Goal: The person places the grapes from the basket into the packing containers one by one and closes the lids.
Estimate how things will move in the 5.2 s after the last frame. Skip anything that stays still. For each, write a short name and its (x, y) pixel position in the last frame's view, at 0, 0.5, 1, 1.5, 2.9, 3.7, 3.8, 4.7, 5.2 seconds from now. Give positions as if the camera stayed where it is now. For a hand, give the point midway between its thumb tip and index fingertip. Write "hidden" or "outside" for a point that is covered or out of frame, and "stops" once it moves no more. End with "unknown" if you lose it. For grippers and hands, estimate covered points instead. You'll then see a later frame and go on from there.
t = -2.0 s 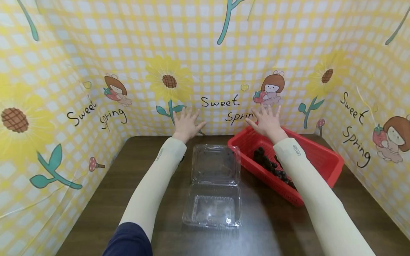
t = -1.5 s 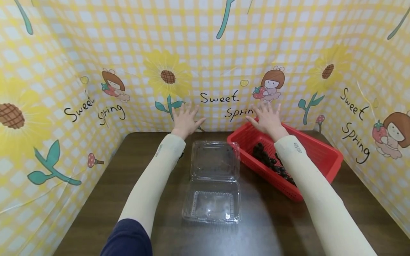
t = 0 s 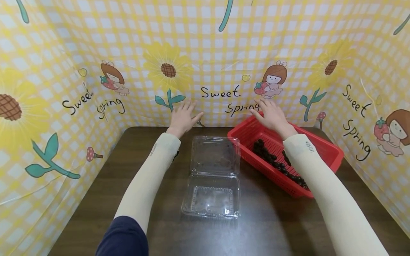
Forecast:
left hand: (193, 108) (195, 109) (199, 111) (201, 114) (198, 120) (195, 122) (194, 122) (189, 127) (187, 129)
right hand: (245, 106) (247, 106) (250, 107) (252, 109) (261, 116) (265, 122) (266, 123) (266, 126) (269, 125)

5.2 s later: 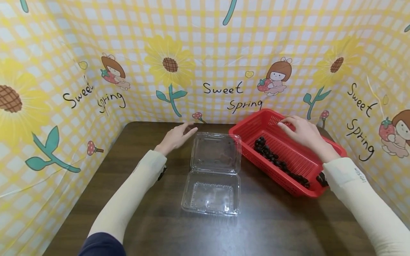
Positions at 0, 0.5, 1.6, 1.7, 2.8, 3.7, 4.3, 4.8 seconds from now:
left hand: (188, 125) (187, 128) (187, 131) (187, 132) (186, 134) (185, 138) (185, 140) (186, 143)
right hand: (272, 123) (275, 123) (280, 126) (280, 126) (286, 129) (292, 131) (294, 135) (296, 137)

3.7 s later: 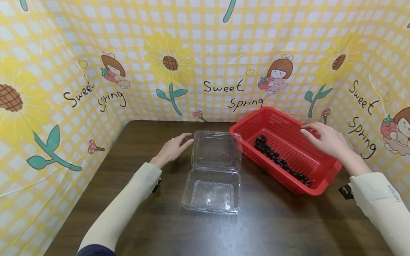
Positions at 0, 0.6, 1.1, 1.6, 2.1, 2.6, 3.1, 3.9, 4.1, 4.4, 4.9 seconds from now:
left hand: (185, 137) (185, 139) (186, 141) (187, 143) (187, 144) (187, 146) (188, 147) (188, 150) (188, 150) (188, 152) (189, 154)
right hand: (293, 129) (295, 133) (296, 135) (297, 138) (297, 140) (295, 143) (296, 150) (296, 157) (297, 157) (298, 161) (298, 167)

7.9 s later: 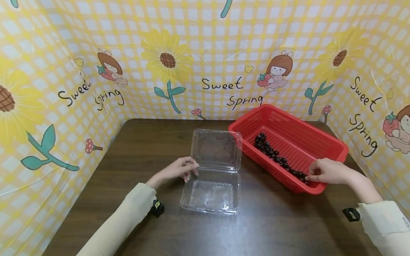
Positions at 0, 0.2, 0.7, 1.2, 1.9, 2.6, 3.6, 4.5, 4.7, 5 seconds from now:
bunch of dark grapes: (296, 173) (296, 173) (297, 173) (297, 171) (297, 168) (296, 165) (296, 163) (296, 153) stops
right hand: (300, 179) (300, 178) (300, 175) (299, 169) (298, 160) (296, 158) (299, 155) (304, 141) (303, 140) (302, 138)

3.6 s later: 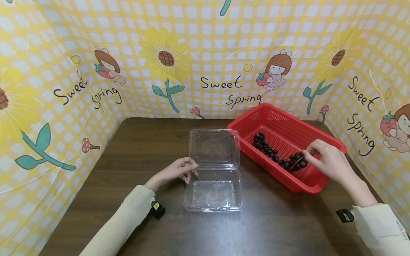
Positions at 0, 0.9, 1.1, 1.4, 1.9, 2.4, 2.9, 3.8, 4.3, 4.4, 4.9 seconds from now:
bunch of dark grapes: (295, 162) (295, 153) (295, 153) (294, 152) (294, 149) (294, 148) (292, 147) (289, 145) (287, 145) stops
right hand: (297, 154) (303, 140) (302, 139) (301, 137) (301, 134) (301, 133) (301, 132) (296, 130) (293, 130) (293, 130) (290, 129)

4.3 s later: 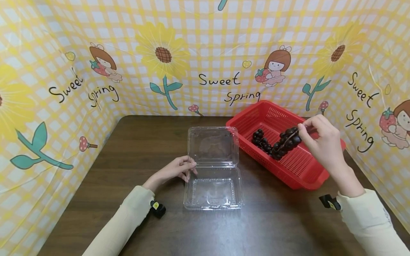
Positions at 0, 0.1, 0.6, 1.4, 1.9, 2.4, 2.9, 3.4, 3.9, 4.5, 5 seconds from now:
bunch of dark grapes: (286, 142) (286, 142) (283, 141) (281, 140) (278, 140) (275, 142) (271, 142) (267, 144) (264, 145) (262, 147) (258, 149)
right hand: (293, 128) (292, 127) (289, 126) (288, 124) (285, 124) (282, 125) (277, 126) (271, 128) (267, 129) (264, 132) (259, 135)

